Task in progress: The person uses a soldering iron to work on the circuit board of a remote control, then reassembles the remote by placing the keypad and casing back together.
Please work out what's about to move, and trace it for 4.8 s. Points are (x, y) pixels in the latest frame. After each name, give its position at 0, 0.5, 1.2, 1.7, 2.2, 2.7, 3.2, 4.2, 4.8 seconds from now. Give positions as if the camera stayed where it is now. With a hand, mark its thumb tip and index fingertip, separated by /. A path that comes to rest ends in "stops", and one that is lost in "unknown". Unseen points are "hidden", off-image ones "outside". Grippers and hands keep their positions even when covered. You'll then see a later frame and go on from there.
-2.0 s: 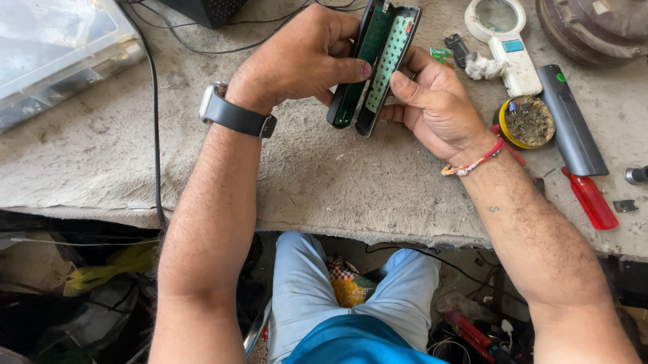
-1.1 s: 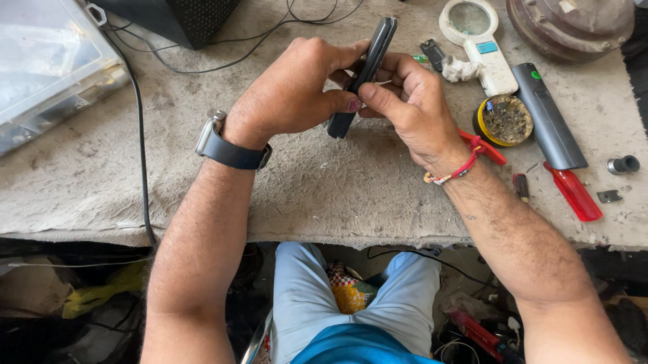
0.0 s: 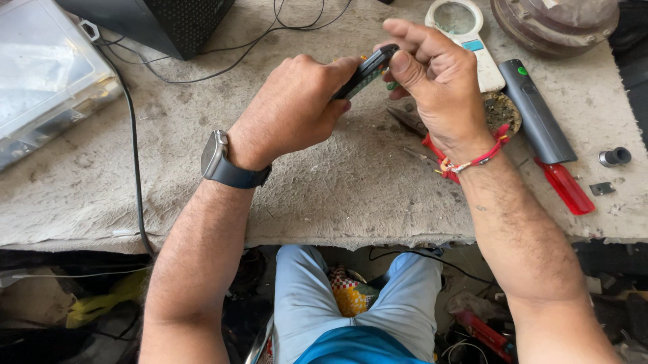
black remote control with green buttons: (359, 79) (358, 98) (368, 76) (353, 52) (369, 58) (332, 61) (482, 64) (273, 5) (304, 46)
left hand: (346, 106)/(360, 64) (366, 95)/(364, 82) (355, 80)/(360, 64) (323, 36)/(334, 23) (340, 50)/(341, 20) (326, 44)/(328, 26) (313, 34)/(314, 39) (322, 49)/(310, 43) (283, 18)/(302, 8)
right hand: (396, 59)/(385, 42) (396, 67)/(393, 60) (377, 66)/(373, 57) (356, 96)/(352, 81) (379, 87)/(346, 85) (354, 105)/(351, 75) (522, 16)/(486, 41) (351, 5)/(338, 2) (347, 27)/(346, 35)

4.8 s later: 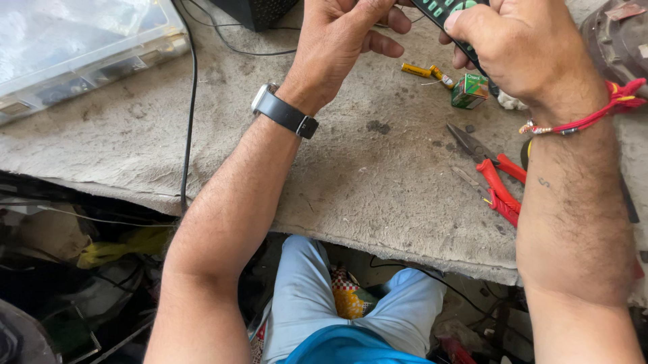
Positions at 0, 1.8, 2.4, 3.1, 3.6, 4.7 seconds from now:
black remote control with green buttons: (451, 18) (431, 40) (456, 63) (440, 96) stops
small black battery cover: (514, 73) (514, 73) (572, 28) (494, 66) (489, 48) (482, 46)
left hand: outside outside/(407, 5) (457, 103)/(435, 36) (459, 69)/(460, 40) (463, 65)/(451, 63) (464, 71)/(465, 49)
right hand: (454, 20)/(448, 29) (519, 57)/(541, 32) (565, 37)/(563, 30) (483, 87)/(480, 64) (477, 67)/(469, 62) (509, 51)/(500, 42)

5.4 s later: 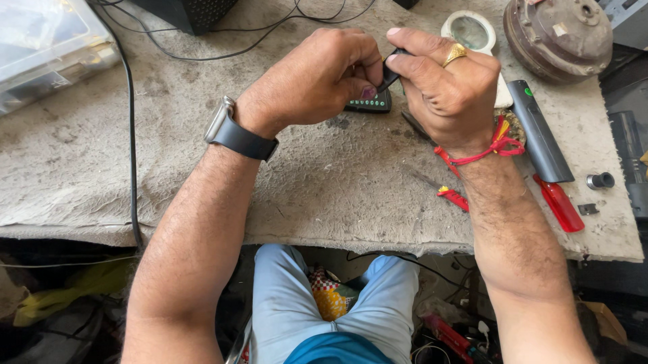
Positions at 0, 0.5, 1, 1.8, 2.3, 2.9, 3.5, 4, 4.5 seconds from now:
black remote control with green buttons: (364, 102) (364, 102) (364, 102) (364, 102) (364, 102) (364, 102) (364, 102) (364, 102) (378, 21)
small black battery cover: (391, 71) (390, 58) (405, 30) (392, 41) (391, 67) (484, 26) (461, 29) (441, 32) (456, 27)
left hand: (374, 88)/(375, 77) (373, 41)/(371, 30) (391, 79)/outside (376, 49)/(371, 46) (381, 88)/(378, 77) (412, 150)/(422, 145) (123, 60)/(105, 66) (329, 122)/(329, 72) (335, 20)/(360, 7)
right hand: (405, 61)/(397, 63) (376, 70)/(385, 62) (390, 50)/(396, 44) (383, 54)/(375, 39) (402, 40)/(363, 48) outside/(494, 1) unknown

